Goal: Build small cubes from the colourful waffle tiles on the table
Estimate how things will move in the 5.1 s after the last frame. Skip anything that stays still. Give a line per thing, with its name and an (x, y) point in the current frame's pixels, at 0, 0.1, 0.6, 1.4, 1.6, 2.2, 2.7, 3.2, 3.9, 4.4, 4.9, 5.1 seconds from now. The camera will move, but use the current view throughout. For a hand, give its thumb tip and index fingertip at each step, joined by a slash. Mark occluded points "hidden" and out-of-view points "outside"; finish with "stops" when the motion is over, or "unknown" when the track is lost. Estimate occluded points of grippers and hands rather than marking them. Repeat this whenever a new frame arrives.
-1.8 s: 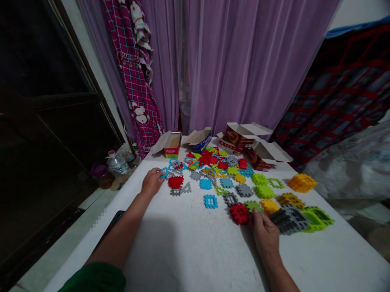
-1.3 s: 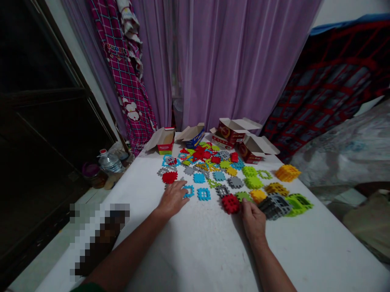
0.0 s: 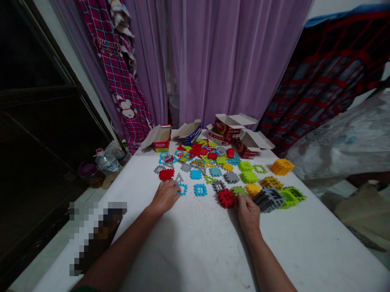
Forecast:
blue square frame tile: (181, 189) (182, 190) (201, 188) stops
blue square frame tile: hidden hidden hidden hidden hidden (164, 155) (163, 155) (167, 156) (181, 190) (181, 190) (179, 189) (184, 188)
left hand: (180, 195)/(181, 194) (180, 194)/(182, 193) (202, 193)/(200, 194) (201, 195)/(200, 195) (201, 191)/(199, 190) (168, 163)/(170, 159) (163, 161)/(165, 161) (167, 161)/(168, 159) (179, 190)/(176, 192) (184, 197)/(181, 191) (175, 192)/(178, 193) (181, 194)/(185, 193)

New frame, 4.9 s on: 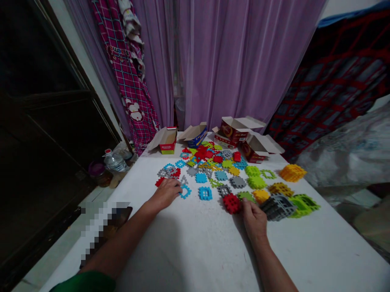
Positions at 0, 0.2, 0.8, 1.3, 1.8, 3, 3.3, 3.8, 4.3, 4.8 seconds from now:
blue square frame tile: (184, 191) (189, 191) (207, 191) stops
blue square frame tile: (169, 168) (169, 168) (169, 168) (169, 168) (169, 168) (173, 172) (183, 191) (183, 193) (181, 198) (192, 191)
left hand: (180, 194)/(183, 196) (186, 196)/(190, 196) (203, 195)/(205, 198) (203, 197)/(204, 198) (187, 180)/(188, 181) (173, 169)/(174, 167) (182, 193)/(184, 190) (181, 200)/(182, 196) (174, 199)/(180, 199) (189, 198)/(191, 196)

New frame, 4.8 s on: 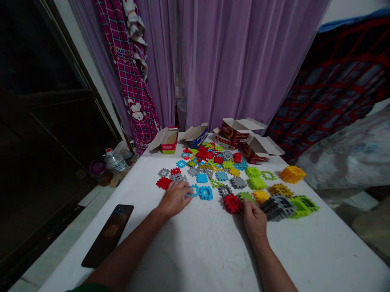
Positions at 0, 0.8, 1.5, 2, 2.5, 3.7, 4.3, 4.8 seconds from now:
blue square frame tile: (193, 191) (206, 191) stops
blue window waffle tile: (181, 164) (181, 164) (181, 164) (181, 164) (183, 162) (187, 191) stops
left hand: (190, 197)/(192, 195) (204, 196)/(204, 192) (195, 192)/(198, 194) (189, 186)/(194, 186) (182, 166)/(180, 164) (181, 196)/(180, 202) (183, 194)/(186, 194) (181, 196)/(185, 193)

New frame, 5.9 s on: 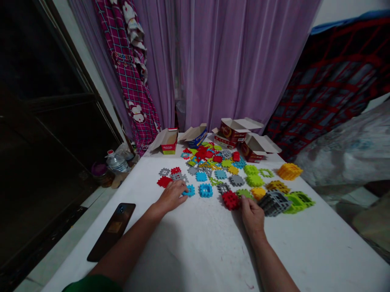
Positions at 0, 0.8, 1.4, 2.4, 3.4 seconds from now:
blue window waffle tile: (189, 190) (206, 187) (186, 193) (198, 189) (206, 188)
left hand: (186, 196)/(189, 193) (203, 193)/(205, 190) (174, 192)/(183, 192) (196, 193)/(197, 189) (203, 194)/(204, 191)

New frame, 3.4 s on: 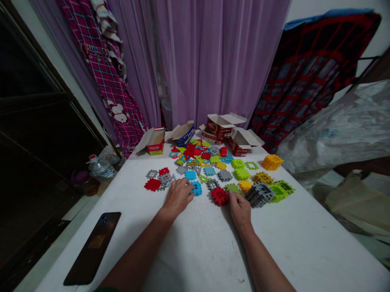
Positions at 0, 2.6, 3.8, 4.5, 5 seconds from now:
left hand: (192, 194)/(193, 191) (202, 149)/(198, 150) (175, 159)/(173, 156) (167, 167)/(165, 161) (173, 174)/(174, 164)

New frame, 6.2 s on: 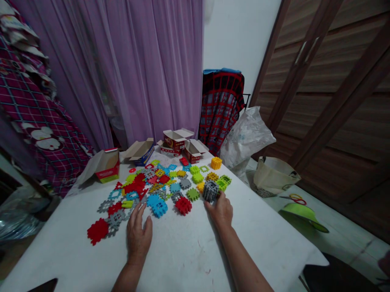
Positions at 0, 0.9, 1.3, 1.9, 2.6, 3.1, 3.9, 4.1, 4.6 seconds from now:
stack of grey waffle tiles: (211, 191) (212, 192) (216, 194) (243, 187) (233, 164) (228, 164) stops
right hand: (208, 202)/(219, 193) (208, 201)/(219, 192) (212, 203)/(221, 194) (238, 195)/(248, 187) (229, 172)/(237, 165) (225, 172)/(232, 166) (225, 173)/(231, 166) (231, 176)/(233, 169) (227, 187)/(229, 176)

